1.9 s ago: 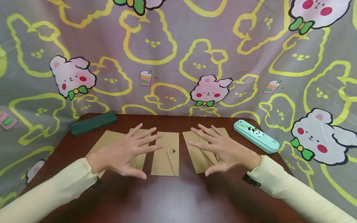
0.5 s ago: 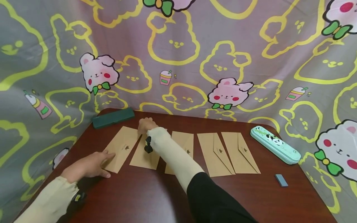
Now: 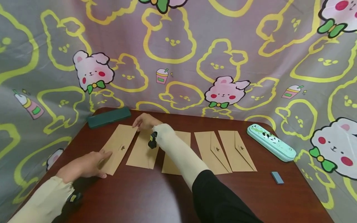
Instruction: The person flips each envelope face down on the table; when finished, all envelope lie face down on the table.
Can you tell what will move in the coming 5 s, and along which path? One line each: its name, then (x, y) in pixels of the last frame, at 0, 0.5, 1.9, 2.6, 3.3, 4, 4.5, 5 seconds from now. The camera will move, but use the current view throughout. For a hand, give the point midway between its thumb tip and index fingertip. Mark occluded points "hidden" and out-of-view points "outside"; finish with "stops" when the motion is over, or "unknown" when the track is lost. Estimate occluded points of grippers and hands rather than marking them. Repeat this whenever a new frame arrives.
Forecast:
brown paper envelope: (118, 149) (123, 140) (122, 136) (119, 138) (119, 145) stops
brown paper envelope: (144, 147) (144, 147) (144, 147) (144, 147) (144, 147) (149, 147) stops
left hand: (108, 164) (122, 151) (114, 150) (103, 152) unknown
right hand: (135, 129) (128, 115) (134, 120) (134, 118) (146, 122) (163, 128) (153, 119) (148, 119)

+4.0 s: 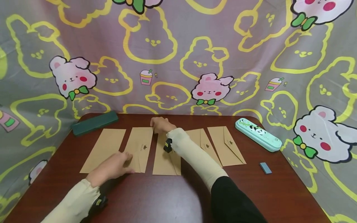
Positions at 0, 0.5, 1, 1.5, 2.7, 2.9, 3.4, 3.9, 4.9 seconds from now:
left hand: (131, 169) (139, 160) (139, 154) (141, 156) (133, 167) (132, 168) (141, 165) (139, 157) (137, 159)
right hand: (152, 129) (140, 121) (135, 122) (136, 123) unknown

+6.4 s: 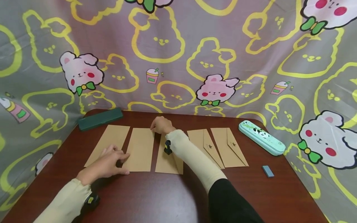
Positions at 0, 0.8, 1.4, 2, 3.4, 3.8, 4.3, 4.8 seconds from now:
brown paper envelope: (170, 152) (172, 152) (172, 152) (173, 142) (169, 140) (172, 139) (171, 148) (173, 149)
left hand: (129, 164) (168, 166) (167, 168) (175, 159) (169, 156) (163, 156) (160, 164) (167, 166)
right hand: (150, 130) (177, 134) (183, 131) (170, 120) (173, 125) (181, 119) (177, 131) (199, 126)

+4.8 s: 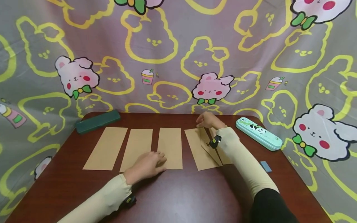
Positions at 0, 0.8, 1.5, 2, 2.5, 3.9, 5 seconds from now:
brown paper envelope: (202, 148) (203, 148) (202, 149) (197, 149) (193, 140) (193, 139) (194, 142)
left hand: (165, 166) (157, 170) (196, 170) (190, 171) (194, 166) (202, 158) (187, 163)
right hand: (196, 125) (203, 132) (203, 132) (202, 128) (190, 120) (191, 130) (200, 122)

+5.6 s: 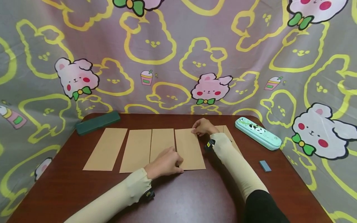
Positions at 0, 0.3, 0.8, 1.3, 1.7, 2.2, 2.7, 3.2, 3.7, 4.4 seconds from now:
brown paper envelope: (226, 144) (226, 144) (225, 144) (218, 147) (218, 145) (216, 139) (218, 141) (220, 139) stops
left hand: (179, 171) (189, 166) (228, 163) (217, 167) (217, 161) (218, 156) (220, 155) (230, 153) (231, 154) (216, 156)
right hand: (192, 131) (206, 127) (223, 127) (224, 128) (221, 125) (213, 116) (211, 117) (214, 116) (212, 129) (223, 118)

